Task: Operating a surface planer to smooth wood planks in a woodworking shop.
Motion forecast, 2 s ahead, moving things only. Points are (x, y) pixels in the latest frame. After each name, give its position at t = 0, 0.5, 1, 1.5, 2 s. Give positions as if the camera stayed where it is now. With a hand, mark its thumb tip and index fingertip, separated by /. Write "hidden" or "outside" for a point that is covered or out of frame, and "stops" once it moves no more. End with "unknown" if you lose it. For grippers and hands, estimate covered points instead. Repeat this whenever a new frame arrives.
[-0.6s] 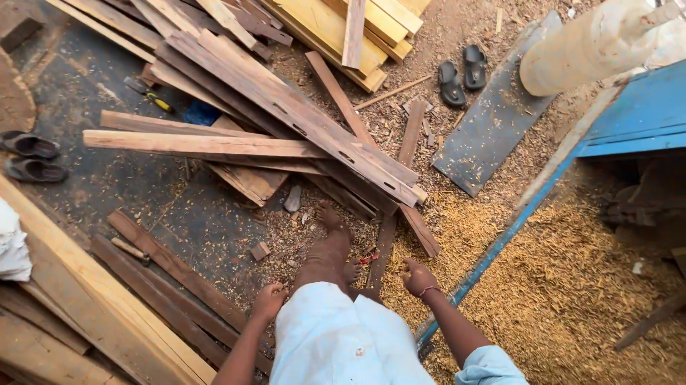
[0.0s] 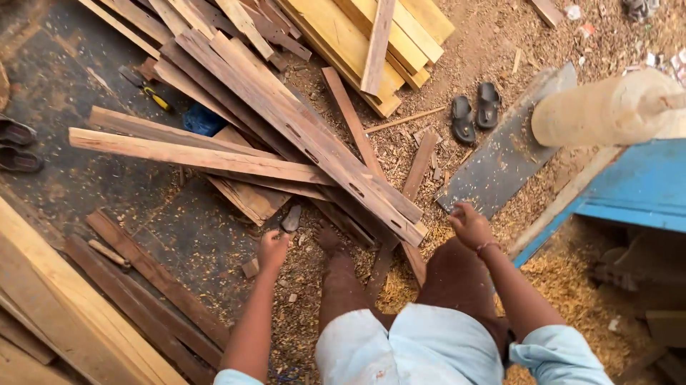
pale brown wooden plank: (379, 41) (379, 41) (353, 55) (358, 38) (333, 56)
left hand: (287, 236)/(273, 231) (341, 223)/(330, 223) (347, 258)/(333, 255) (343, 227)/(328, 225) (343, 227)/(332, 216)
right hand: (452, 218)/(456, 204) (385, 125)/(390, 121) (347, 68)/(354, 70) (379, 131)/(405, 112) (420, 182)/(395, 191)

